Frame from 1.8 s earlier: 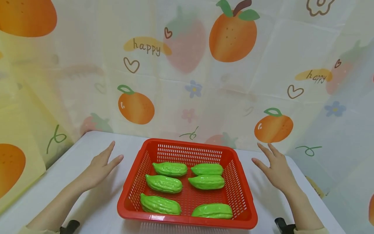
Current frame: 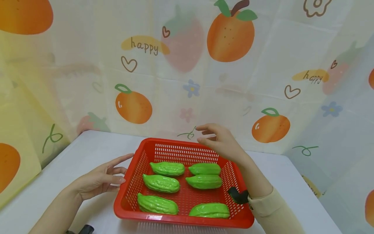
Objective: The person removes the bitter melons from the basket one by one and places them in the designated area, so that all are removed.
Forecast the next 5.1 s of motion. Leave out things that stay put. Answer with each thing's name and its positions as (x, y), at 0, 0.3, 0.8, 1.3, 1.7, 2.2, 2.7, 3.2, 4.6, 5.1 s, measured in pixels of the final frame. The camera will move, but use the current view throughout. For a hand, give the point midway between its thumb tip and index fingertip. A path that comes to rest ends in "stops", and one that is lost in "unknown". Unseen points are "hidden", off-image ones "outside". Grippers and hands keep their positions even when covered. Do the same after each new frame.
green bitter melon: (168, 169) (168, 169) (168, 169) (168, 169) (168, 169) (168, 169) (168, 169) (167, 169) (168, 168) (171, 160)
right hand: (193, 135) (180, 140) (170, 141) (164, 146) (164, 152) (166, 157) (168, 161) (169, 167) (172, 168) (174, 160)

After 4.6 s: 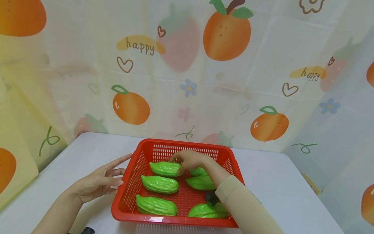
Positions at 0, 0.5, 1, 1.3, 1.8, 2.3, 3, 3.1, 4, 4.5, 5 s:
green bitter melon: (167, 169) (169, 160) (175, 150) (178, 145) (189, 132) (204, 125) (223, 130) (226, 130) (244, 145) (247, 154) (251, 160)
right hand: (170, 168) (173, 161) (178, 152) (180, 147) (191, 137) (206, 131) (224, 136) (227, 136) (243, 149) (246, 159) (250, 164)

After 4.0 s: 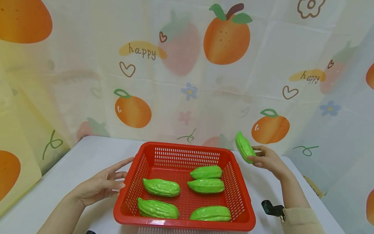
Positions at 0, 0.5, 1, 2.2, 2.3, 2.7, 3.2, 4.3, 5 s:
green bitter melon: (245, 148) (248, 157) (252, 163) (256, 168) stops
right hand: (244, 152) (247, 162) (252, 167) (255, 172) (255, 172) (255, 171) (257, 170) (261, 148) (243, 133)

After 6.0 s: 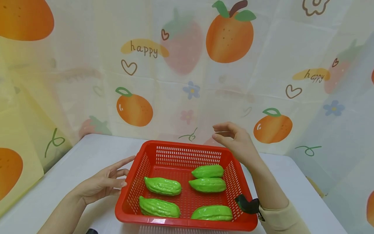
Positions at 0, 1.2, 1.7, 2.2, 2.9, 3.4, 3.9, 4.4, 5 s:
right hand: (209, 131) (181, 134) (171, 145) (163, 160) (161, 172) (162, 179) (163, 184) stops

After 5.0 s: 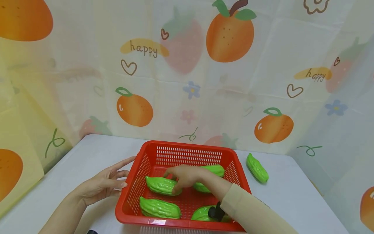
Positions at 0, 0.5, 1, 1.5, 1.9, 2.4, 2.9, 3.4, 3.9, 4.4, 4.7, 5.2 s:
green bitter melon: (164, 186) (164, 180) (170, 163) (184, 145) (196, 136) (219, 134) (235, 138) (250, 144) (262, 150) (270, 158) (273, 162) (274, 168)
right hand: (165, 185) (165, 180) (171, 164) (183, 147) (196, 139) (218, 137) (235, 141) (249, 147) (262, 152) (270, 160) (272, 164) (273, 169)

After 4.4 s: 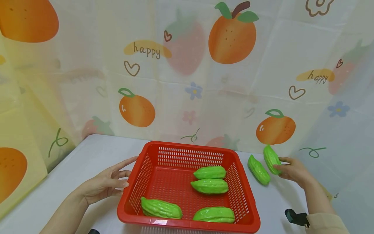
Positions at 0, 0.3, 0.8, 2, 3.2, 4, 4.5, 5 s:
green bitter melon: (272, 160) (275, 164) (276, 170) stops
right hand: (272, 162) (274, 166) (275, 171) (274, 172) (274, 172) (281, 164) (278, 152) (267, 143)

